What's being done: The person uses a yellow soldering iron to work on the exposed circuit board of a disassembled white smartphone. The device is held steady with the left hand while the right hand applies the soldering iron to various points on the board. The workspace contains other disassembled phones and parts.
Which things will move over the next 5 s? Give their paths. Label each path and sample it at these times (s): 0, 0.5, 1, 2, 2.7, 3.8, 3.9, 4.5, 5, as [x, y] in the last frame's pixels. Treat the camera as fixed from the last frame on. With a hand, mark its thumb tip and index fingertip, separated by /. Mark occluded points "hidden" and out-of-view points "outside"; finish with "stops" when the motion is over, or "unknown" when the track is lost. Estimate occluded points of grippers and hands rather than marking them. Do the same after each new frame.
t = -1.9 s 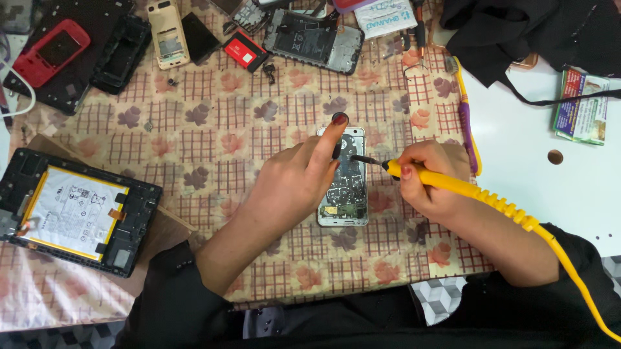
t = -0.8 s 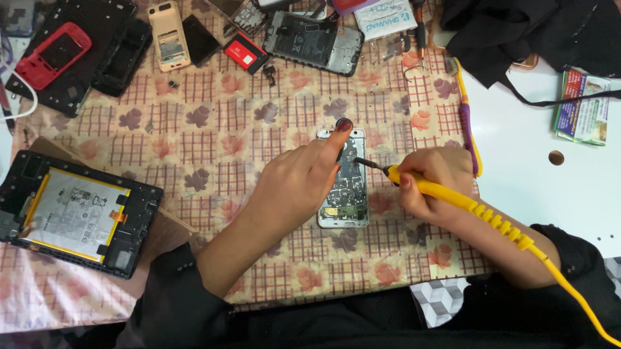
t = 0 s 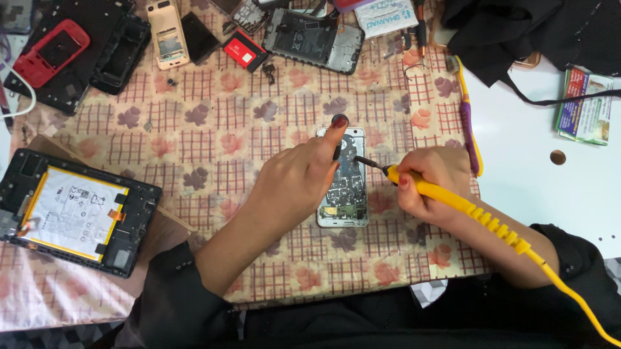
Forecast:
yellow soldering iron: [441, 194] [446, 174] [441, 193] [440, 194] [445, 178] [442, 182] [440, 182] [429, 204] [436, 196]
right hand: [399, 172]/[406, 169] [407, 156]/[412, 156] [399, 173]/[406, 167] [395, 172]/[406, 165] [404, 159]/[411, 156] [401, 165]/[407, 160] [400, 166]/[407, 161] [388, 184]/[399, 171] [395, 174]/[405, 168]

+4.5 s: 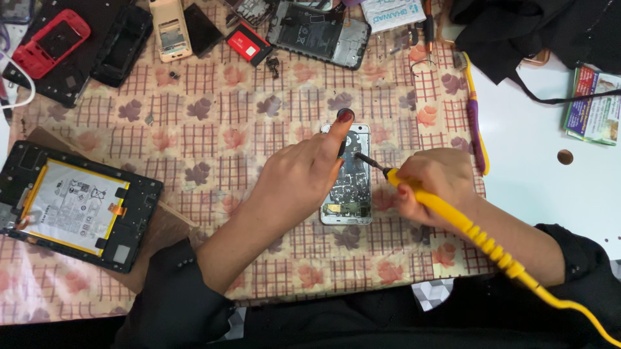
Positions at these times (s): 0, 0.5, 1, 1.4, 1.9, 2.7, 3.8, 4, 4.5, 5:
yellow soldering iron: [435, 203] [443, 195] [458, 160] [446, 182] [437, 199] [448, 187] [445, 187] stops
right hand: [394, 182]/[405, 169] [401, 172]/[411, 166] [432, 143]/[428, 144] [405, 166]/[411, 159] [397, 179]/[406, 171] [406, 171]/[412, 165] [404, 171]/[411, 164] [403, 172]/[410, 165] [404, 165]/[412, 160] [400, 167]/[411, 159]

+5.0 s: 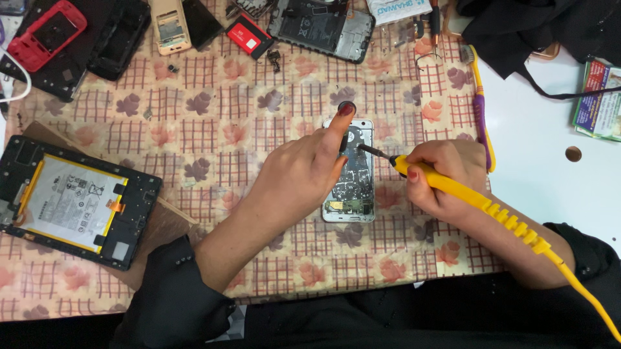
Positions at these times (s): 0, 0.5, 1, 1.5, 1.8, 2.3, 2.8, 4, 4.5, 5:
yellow soldering iron: [447, 185] [451, 176] [460, 169] [457, 173] [450, 177] [456, 176] [462, 163] [454, 187] [455, 189] [481, 136]
right hand: [406, 165]/[417, 157] [411, 156]/[419, 151] [420, 150]/[428, 147] [418, 153]/[426, 148] [412, 158]/[420, 153] [414, 154]/[423, 152] [422, 145]/[428, 143] [411, 165]/[420, 159] [412, 167]/[423, 160] [447, 121]/[444, 126]

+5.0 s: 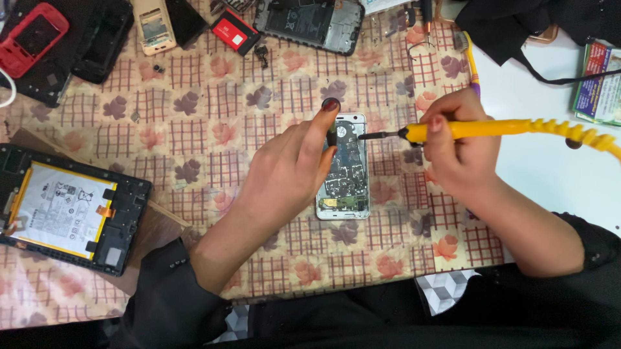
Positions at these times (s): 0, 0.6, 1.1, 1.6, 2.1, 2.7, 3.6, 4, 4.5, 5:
yellow soldering iron: [470, 129] [458, 156] [450, 172] [451, 161] [435, 138] [427, 138] [434, 98] [430, 105] [434, 107] [429, 113]
left hand: [332, 148]/[327, 103] [332, 150]/[326, 103] [331, 151]/[326, 104] [331, 154]/[329, 107] [319, 150]/[327, 109] [322, 154]/[323, 108] [323, 150]/[317, 106] [323, 152]/[314, 106] stops
right hand: [435, 116]/[433, 120] [416, 138]/[422, 137] [404, 153]/[412, 149] [408, 144]/[415, 140] [388, 135]/[398, 132] [367, 140]/[381, 130] [394, 105]/[403, 101] [388, 113]/[410, 89] [395, 110]/[420, 99] [387, 120]/[406, 110]

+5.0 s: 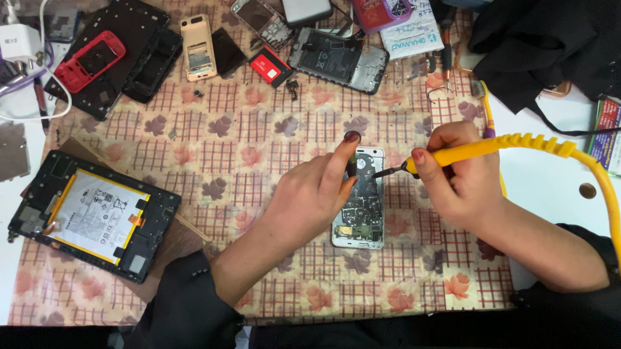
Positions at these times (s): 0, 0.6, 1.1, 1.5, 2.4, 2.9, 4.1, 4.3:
yellow soldering iron: [460, 152] [463, 148] [466, 151] [464, 156] [458, 169] [455, 169] [459, 173] [459, 174]
small green and black screwdriver: [351, 164] [353, 165] [353, 166] [353, 166] [355, 168] [353, 167] [343, 159] [338, 156]
left hand: [352, 180]/[347, 138] [354, 179]/[349, 142] [357, 179]/[347, 142] [356, 179]/[347, 142] [357, 183]/[351, 146] [357, 182]/[350, 145] [349, 181]/[332, 139] [346, 177]/[324, 134]
right hand: [417, 155]/[436, 147] [419, 153]/[441, 140] [426, 149]/[442, 152] [424, 154]/[441, 149] [416, 164]/[433, 162] [416, 164]/[429, 154] [418, 163]/[435, 153] [418, 164]/[435, 154]

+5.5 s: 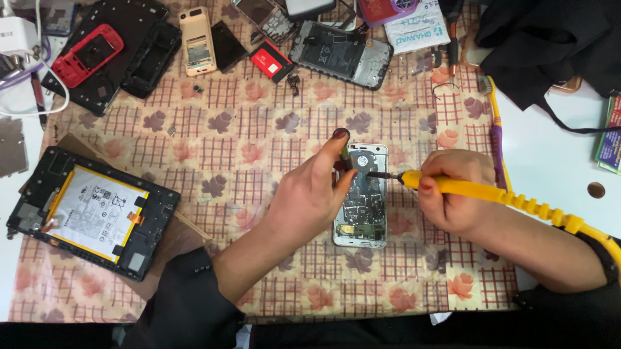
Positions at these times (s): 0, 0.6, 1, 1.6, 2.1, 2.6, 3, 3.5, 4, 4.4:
yellow soldering iron: [460, 188] [456, 197] [454, 198] [457, 198] [453, 198] [452, 198] [451, 200] [449, 202] stops
right hand: [421, 178]/[435, 166] [415, 182]/[428, 172] [415, 184]/[428, 172] [416, 183]/[429, 172] [412, 183]/[425, 172] [411, 183]/[425, 172] [410, 186]/[424, 174] [406, 187]/[423, 175] stops

